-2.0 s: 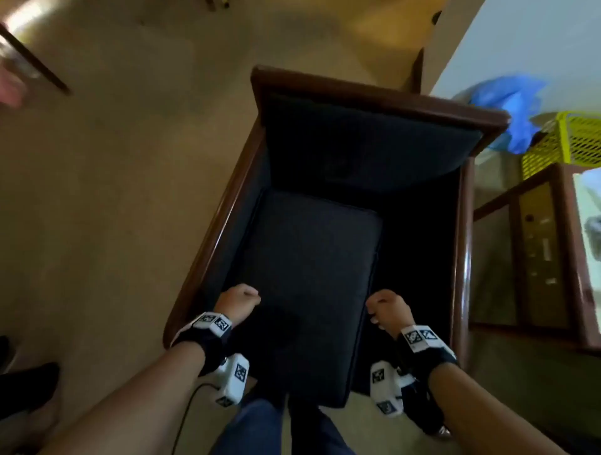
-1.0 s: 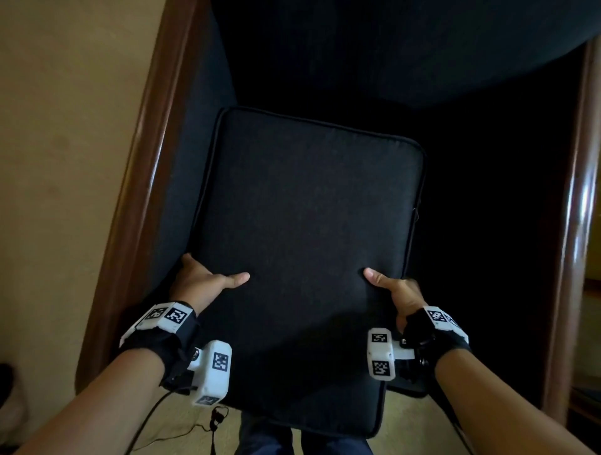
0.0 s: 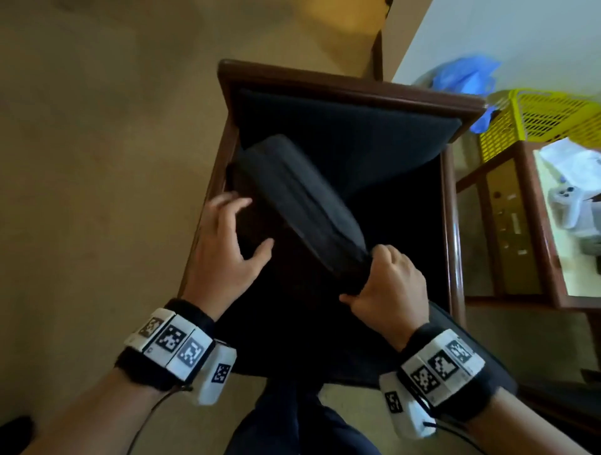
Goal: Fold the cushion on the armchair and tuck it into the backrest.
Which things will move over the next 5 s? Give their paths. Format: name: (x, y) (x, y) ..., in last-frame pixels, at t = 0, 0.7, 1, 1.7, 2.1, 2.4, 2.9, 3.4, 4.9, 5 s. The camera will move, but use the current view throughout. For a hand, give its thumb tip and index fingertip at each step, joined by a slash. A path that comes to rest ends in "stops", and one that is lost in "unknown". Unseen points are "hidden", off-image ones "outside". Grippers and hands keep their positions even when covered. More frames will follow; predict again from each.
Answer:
dark gray rectangular cushion: (300, 258) (339, 291) (345, 292) (344, 303) (358, 224) (350, 212) (361, 209) (368, 200) (332, 227) (317, 234)
left hand: (270, 240)/(248, 204) (281, 268)/(276, 226) (247, 209)/(231, 216) (224, 241)/(222, 251) (222, 166)/(225, 182) (248, 169)/(230, 174) (256, 173)/(249, 173) (288, 136)/(261, 141) (339, 265)/(338, 190) (335, 274)/(330, 197)
right hand: (339, 301)/(369, 271) (421, 295)/(439, 276) (498, 291)/(489, 311) (480, 288)/(470, 294) (506, 197)/(501, 205) (462, 191)/(459, 211) (395, 236)/(451, 188) (352, 219)/(374, 182) (364, 264)/(403, 165) (337, 271)/(362, 184)

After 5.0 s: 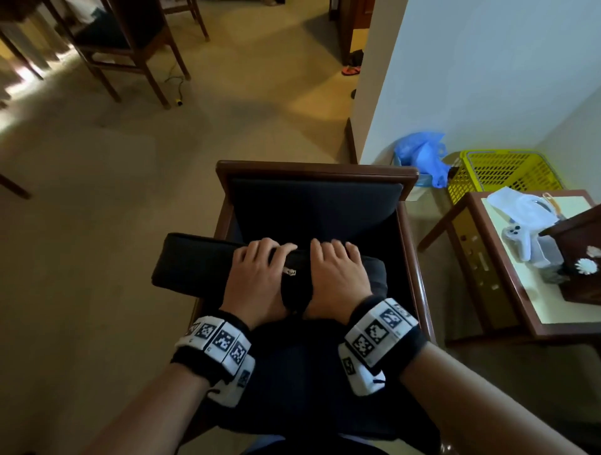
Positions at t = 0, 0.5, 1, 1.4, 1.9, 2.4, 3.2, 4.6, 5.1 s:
dark gray rectangular cushion: (282, 277) (290, 302) (361, 291) (357, 281) (372, 299) (321, 272) (312, 324) (315, 196) (316, 204)
left hand: (298, 307)/(291, 250) (223, 314)/(236, 266) (353, 301)/(362, 253) (334, 309)/(324, 233) (313, 323)/(310, 270) (320, 294)/(330, 236) (219, 282)/(211, 298) (262, 189)/(230, 179) (263, 207)/(235, 185)
right hand: (297, 303)/(310, 239) (344, 330)/(347, 289) (398, 324)/(409, 258) (391, 309)/(405, 253) (430, 327)/(453, 272) (438, 309)/(446, 281) (414, 286)/(433, 308) (373, 188)/(406, 187) (376, 212)/(401, 220)

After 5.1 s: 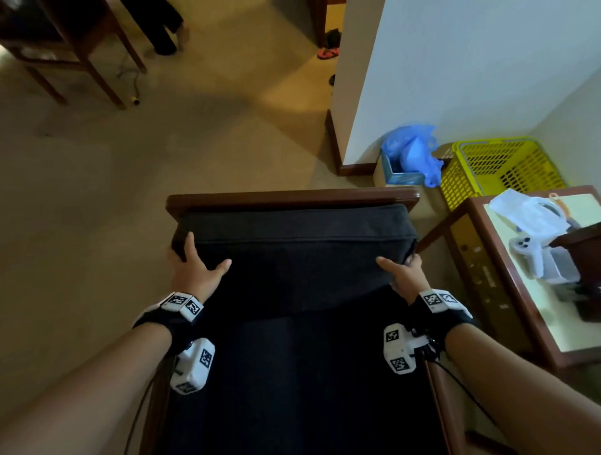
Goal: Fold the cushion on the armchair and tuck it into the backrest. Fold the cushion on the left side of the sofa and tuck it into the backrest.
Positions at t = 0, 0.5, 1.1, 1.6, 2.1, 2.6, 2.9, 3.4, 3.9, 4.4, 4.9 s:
dark gray rectangular cushion: (296, 258) (284, 265) (284, 265) hidden hidden hidden hidden hidden hidden hidden hidden

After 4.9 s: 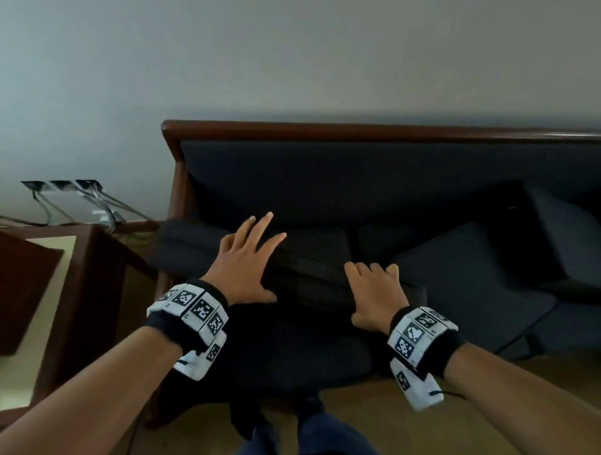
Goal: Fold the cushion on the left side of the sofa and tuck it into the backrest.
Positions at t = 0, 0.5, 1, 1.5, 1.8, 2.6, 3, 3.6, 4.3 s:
dark gray rectangular cushion: (291, 277) (312, 319) (307, 309) (304, 307) (304, 307) (307, 273) (318, 276) (307, 266) (269, 214)
left hand: (279, 300)/(284, 230) (236, 320)/(230, 294) (255, 362)/(220, 349) (254, 372)/(228, 368) (250, 366)/(219, 355) (230, 248)/(186, 242) (221, 249)/(182, 239) (218, 276)/(195, 236) (249, 233)/(245, 163)
right hand: (352, 316)/(348, 271) (369, 329)/(380, 308) (382, 338)/(410, 342) (390, 318)/(412, 331) (391, 320)/(411, 328) (399, 245)/(408, 250) (265, 294)/(278, 239) (285, 279)/(284, 246) (338, 255)/(355, 191)

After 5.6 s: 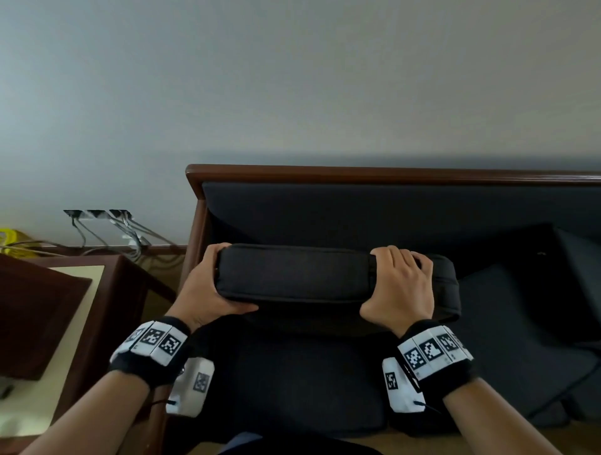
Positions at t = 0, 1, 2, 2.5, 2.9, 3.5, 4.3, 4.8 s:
dark gray rectangular cushion: (329, 286) (355, 284) (343, 308) (297, 316) (305, 327) (305, 295) (296, 228) (295, 224)
left hand: (257, 309)/(239, 251) (352, 311)/(344, 227) (311, 343)/(307, 293) (284, 341)/(268, 289) (200, 296)/(177, 300) (201, 259)/(181, 267) (229, 215)/(197, 201) (226, 209)/(204, 194)
right hand: (369, 300)/(373, 264) (379, 310)/(401, 236) (482, 293)/(491, 294) (406, 286)/(419, 289) (402, 285)/(413, 303) (407, 264)/(413, 273) (373, 202)/(385, 218) (373, 230)/(384, 230)

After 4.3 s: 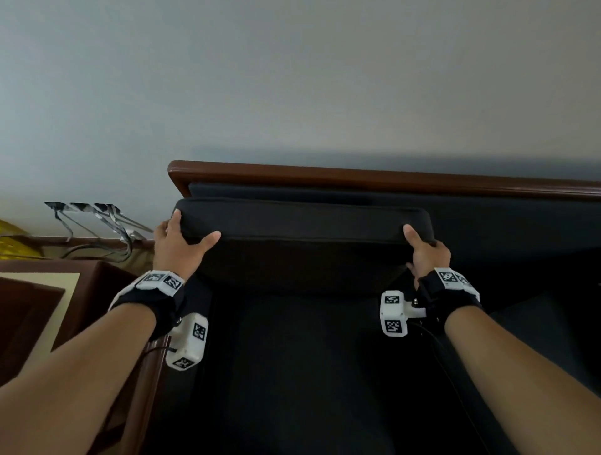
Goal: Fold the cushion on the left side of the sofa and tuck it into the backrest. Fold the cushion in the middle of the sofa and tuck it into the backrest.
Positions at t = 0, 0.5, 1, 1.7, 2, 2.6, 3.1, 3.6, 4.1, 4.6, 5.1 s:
dark gray rectangular cushion: (302, 244) (301, 238) (385, 258) stops
dark gray rectangular cushion: (545, 352) (545, 352) (545, 352) (545, 352) (545, 352) (545, 352) (545, 352) (556, 385) (568, 395) (593, 386) outside
left hand: (216, 233)/(176, 212) (213, 224)/(186, 203) unknown
right hand: (404, 223)/(416, 240) (400, 258)/(414, 255) unknown

